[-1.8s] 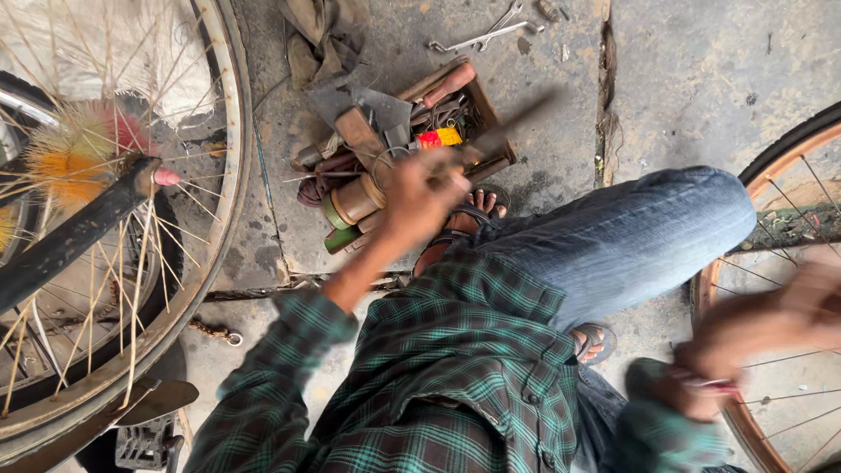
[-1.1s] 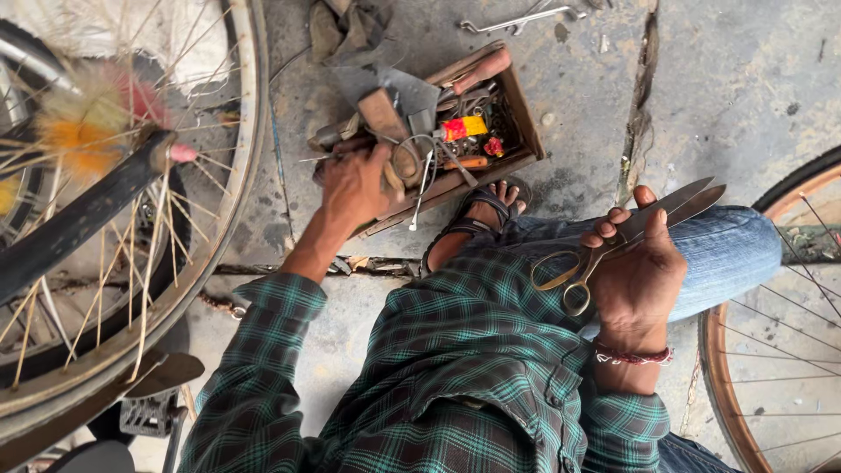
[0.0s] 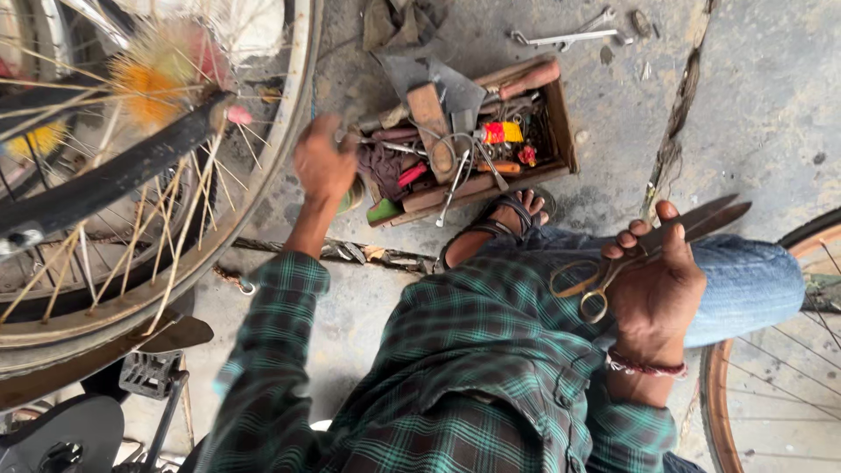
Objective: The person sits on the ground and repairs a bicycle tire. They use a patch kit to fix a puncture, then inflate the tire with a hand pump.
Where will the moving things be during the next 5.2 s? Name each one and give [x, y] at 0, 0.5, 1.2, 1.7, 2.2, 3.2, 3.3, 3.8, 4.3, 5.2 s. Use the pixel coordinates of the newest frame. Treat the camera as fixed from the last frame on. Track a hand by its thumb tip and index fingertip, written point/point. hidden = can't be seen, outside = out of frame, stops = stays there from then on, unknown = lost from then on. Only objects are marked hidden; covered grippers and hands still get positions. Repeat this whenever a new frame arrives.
flat brown wooden block: [432, 130] [447, 101] [462, 27] [476, 73] stops
gray rubber sheet: [436, 81] [459, 83] [451, 44] [445, 19] [445, 22] [445, 22] [445, 22] hidden hidden hidden
red and yellow glue tube: [502, 133] [502, 133] [502, 133] [502, 133] [509, 131] hidden hidden [444, 32] stops
long screwdriver with reddish-brown handle: [401, 148] [401, 148] [401, 148] [401, 148] [401, 148] [539, 121] [553, 114] [438, 28] [422, 81] [422, 81]
left hand: [350, 135]/[340, 120] [466, 130]/[422, 72] [477, 2]/outside [431, 14]/outside [480, 159]/[491, 153] [547, 119]/[533, 109] [570, 114]/[538, 115] [470, 2]/outside [462, 213]/[463, 159] [461, 141]/[459, 125]
right hand: [684, 227]/[666, 206] [678, 229]/[664, 208] [675, 227]/[660, 205] [669, 228]/[657, 204] [666, 230]/[655, 206] [669, 230]/[657, 206] [668, 230]/[655, 207] [666, 232]/[655, 207] [662, 230]/[651, 205] [671, 229]/[658, 205]

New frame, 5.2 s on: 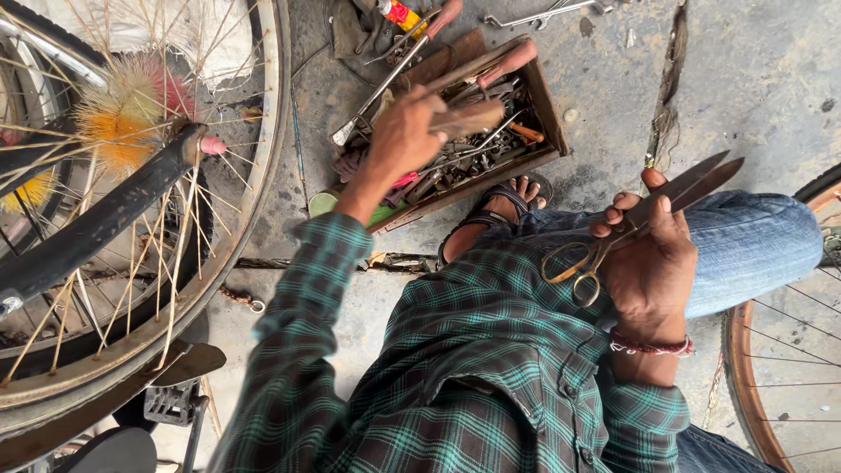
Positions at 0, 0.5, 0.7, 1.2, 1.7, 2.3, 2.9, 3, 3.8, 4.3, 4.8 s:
long rough wooden block: [467, 120] [506, 118] [524, 117] [540, 82] stops
left hand: [445, 133]/[441, 117] [565, 91]/[556, 95] [547, 83]/[570, 68] [474, 156]/[497, 150] [509, 104]/[497, 113] [404, 187]/[411, 162] [416, 183]/[419, 165] [413, 186]/[419, 168] [420, 194]/[426, 187] [410, 189]/[440, 169] [422, 187]/[435, 190]

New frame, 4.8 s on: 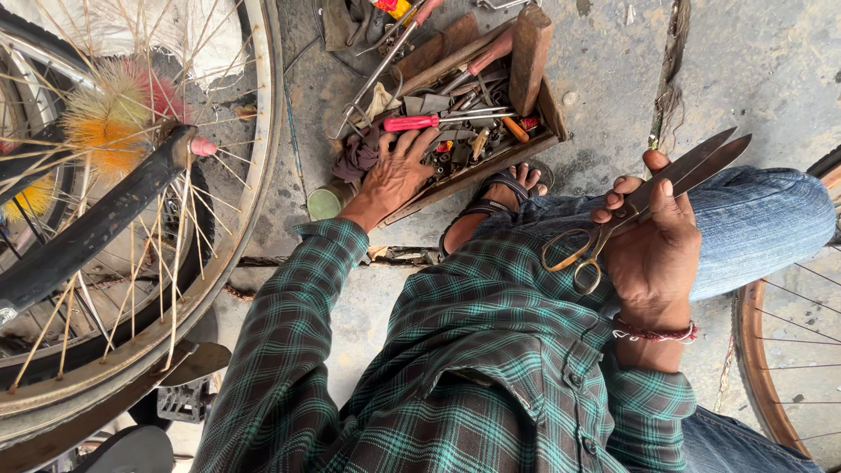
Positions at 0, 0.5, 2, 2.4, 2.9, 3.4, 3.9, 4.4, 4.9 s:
large brass-handled scissors: [641, 201] [639, 201] [604, 217] [604, 215] [569, 154] hidden hidden hidden hidden
small valve pin with rubber sleeve: hidden [460, 153] [573, 195] [578, 203] [400, 35] [451, 112] [509, 188] [544, 174] [536, 168]
left hand: [417, 175]/[431, 177] [455, 155]/[453, 145] [569, 189]/[578, 191] [566, 202]/[568, 202] [394, 13]/[390, 15] [444, 108]/[438, 99] [524, 184]/[521, 185] [558, 177]/[545, 178] [547, 171]/[532, 172]
right hand: [667, 183]/[654, 158] [658, 185]/[648, 161] [581, 209]/[566, 203] [578, 210]/[558, 213] [561, 149]/[561, 154] [466, 115]/[472, 97] outside outside outside

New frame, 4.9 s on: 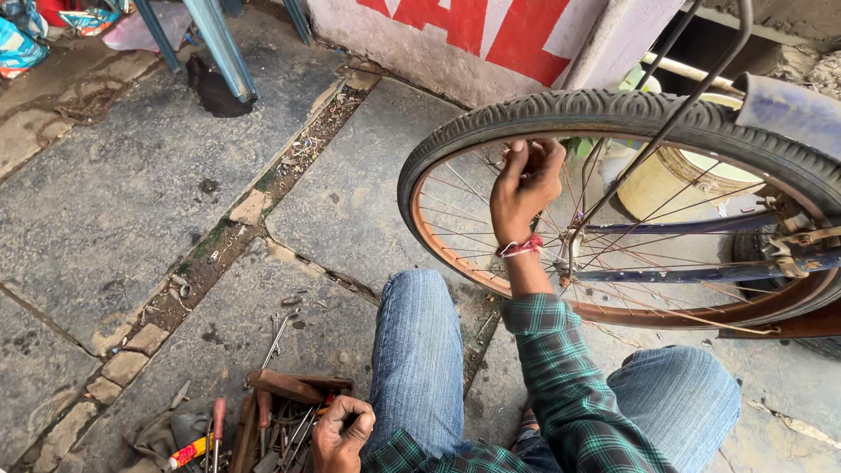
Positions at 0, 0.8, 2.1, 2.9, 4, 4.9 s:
small valve pin with rubber sleeve: [364, 414] [363, 416] [376, 402] [395, 320] [388, 354] hidden
small metal tire valve: hidden [527, 148] [542, 183] [412, 314] [396, 365] [421, 399]
left hand: [369, 408]/[367, 418] [366, 409]/[363, 418] [373, 398]/[374, 404] [395, 326]/[394, 310] [386, 339]/[384, 345] [411, 393]/[396, 423]
right hand: [525, 141]/[535, 132] [523, 149]/[537, 140] [549, 196]/[546, 182] [409, 312]/[425, 309] [397, 371]/[402, 377] [418, 409]/[427, 409]

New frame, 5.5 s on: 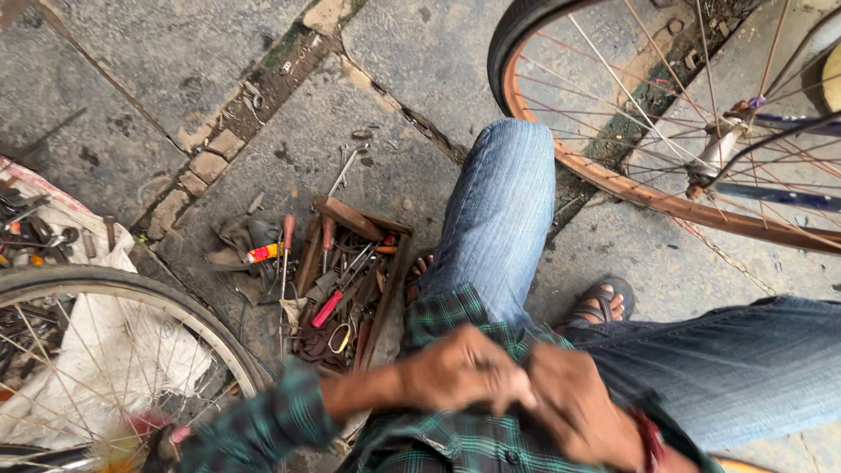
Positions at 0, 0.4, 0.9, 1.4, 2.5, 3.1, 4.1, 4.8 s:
small metal tire valve: [518, 276] [535, 284] [556, 295] [526, 297] [518, 300] [510, 312] hidden hidden
left hand: [512, 380]/[519, 402] [312, 260]/[328, 289] [430, 177]/[410, 168] [528, 300]/[521, 296] [517, 300]/[504, 294] [511, 303]/[505, 299] [502, 326]/[476, 325] [458, 368]/[445, 355]
right hand: [523, 397]/[547, 392] [583, 387]/[580, 393] [554, 305]/[553, 300] [525, 307]/[527, 296] [521, 307]/[520, 322] [514, 323]/[520, 323] [508, 344]/[515, 340] [522, 413]/[520, 388]

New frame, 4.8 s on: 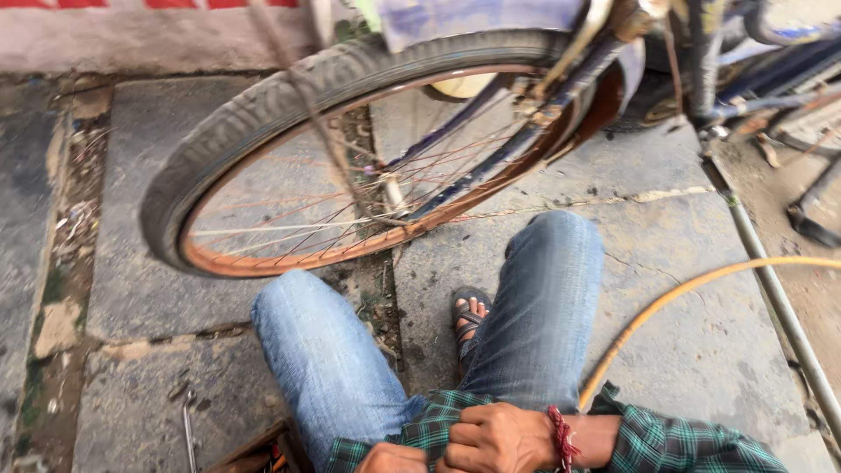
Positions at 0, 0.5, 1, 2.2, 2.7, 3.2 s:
left hand: outside [425, 460]/[408, 457] [414, 449]/[395, 449] [401, 353]/[398, 350] [460, 334]/[461, 322] [465, 332]/[465, 324]
right hand: outside/[449, 460] [464, 436]/[457, 423] [490, 431]/[509, 424] [485, 318]/[494, 313] [479, 330]/[485, 325] [478, 328]/[488, 328]

